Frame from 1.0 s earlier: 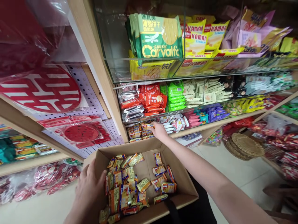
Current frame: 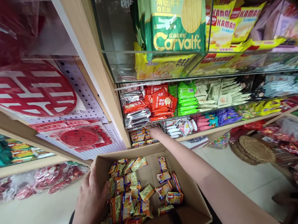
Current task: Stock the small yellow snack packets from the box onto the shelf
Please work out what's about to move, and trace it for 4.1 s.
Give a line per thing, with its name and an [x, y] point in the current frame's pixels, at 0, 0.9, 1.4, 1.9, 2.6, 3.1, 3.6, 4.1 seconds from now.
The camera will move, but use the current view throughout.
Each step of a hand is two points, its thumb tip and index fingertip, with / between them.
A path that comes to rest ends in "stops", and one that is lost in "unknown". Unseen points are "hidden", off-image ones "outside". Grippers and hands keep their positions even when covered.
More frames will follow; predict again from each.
open cardboard box: [147, 187] [142, 188] [144, 207] [144, 207] [144, 207] [144, 207] [144, 207] [146, 195]
bunch of small yellow snack packets: hidden [143, 198] [142, 188] [150, 190] [149, 192] [140, 200] [146, 195] hidden
left hand: [106, 178]/[94, 166] [107, 181]/[98, 169] [137, 184]/[138, 184] [141, 188]/[141, 190] [137, 185]/[137, 192] [133, 182]/[139, 168] [133, 187]/[135, 174] [105, 182]/[94, 169]
right hand: [148, 132]/[147, 125] [147, 210]/[144, 192] [137, 204]/[138, 183] [160, 173]/[159, 182] [161, 174]/[165, 186] [156, 206]/[157, 212] [151, 192]/[151, 182] [155, 131]/[154, 127]

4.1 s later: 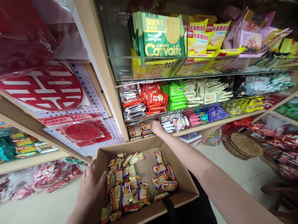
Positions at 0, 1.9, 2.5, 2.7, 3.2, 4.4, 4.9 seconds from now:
open cardboard box: [142, 179] [141, 176] [141, 176] [141, 176] [141, 176] [142, 172] [142, 171]
bunch of small yellow snack packets: hidden [137, 196] [133, 165] [134, 166] [139, 171] hidden hidden
left hand: [106, 169]/[96, 160] [105, 170]/[93, 159] [123, 169]/[123, 161] [131, 161]/[135, 158] [129, 163]/[136, 161] [99, 162]/[93, 155] [99, 162]/[94, 155]
right hand: [151, 127]/[150, 124] [140, 207]/[139, 191] [131, 179]/[133, 162] [139, 160]/[138, 153] [149, 156]/[145, 164] [149, 129]/[147, 128] [149, 128]/[149, 127]

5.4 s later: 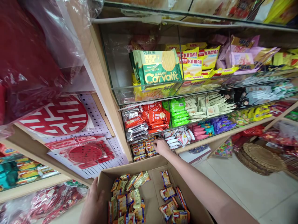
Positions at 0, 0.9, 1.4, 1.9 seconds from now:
open cardboard box: [149, 198] [147, 190] [147, 191] [147, 199]
left hand: [103, 187]/[98, 177] [101, 187]/[97, 178] [102, 187]/[97, 177] [128, 187]/[129, 180]
right hand: [155, 144]/[153, 144] outside/[138, 221] outside/[141, 222] [143, 185]/[145, 175]

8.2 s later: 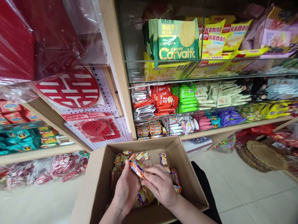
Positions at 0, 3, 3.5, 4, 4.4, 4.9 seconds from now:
open cardboard box: [143, 182] [141, 166] [143, 170] [140, 171] [136, 187] [136, 187]
bunch of small yellow snack packets: hidden hidden hidden [145, 179] [127, 174] [133, 168]
left hand: [130, 160]/[136, 153] [107, 169]/[102, 158] [103, 170]/[101, 159] [105, 173]/[106, 160] [122, 167]/[125, 169] [120, 163]/[124, 165]

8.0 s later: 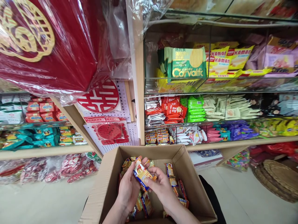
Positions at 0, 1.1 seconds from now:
bunch of small yellow snack packets: [143, 174] [169, 133]
left hand: [136, 162]/[141, 156] [157, 209]/[158, 202]
right hand: [145, 178]/[146, 173] [171, 136]/[171, 134]

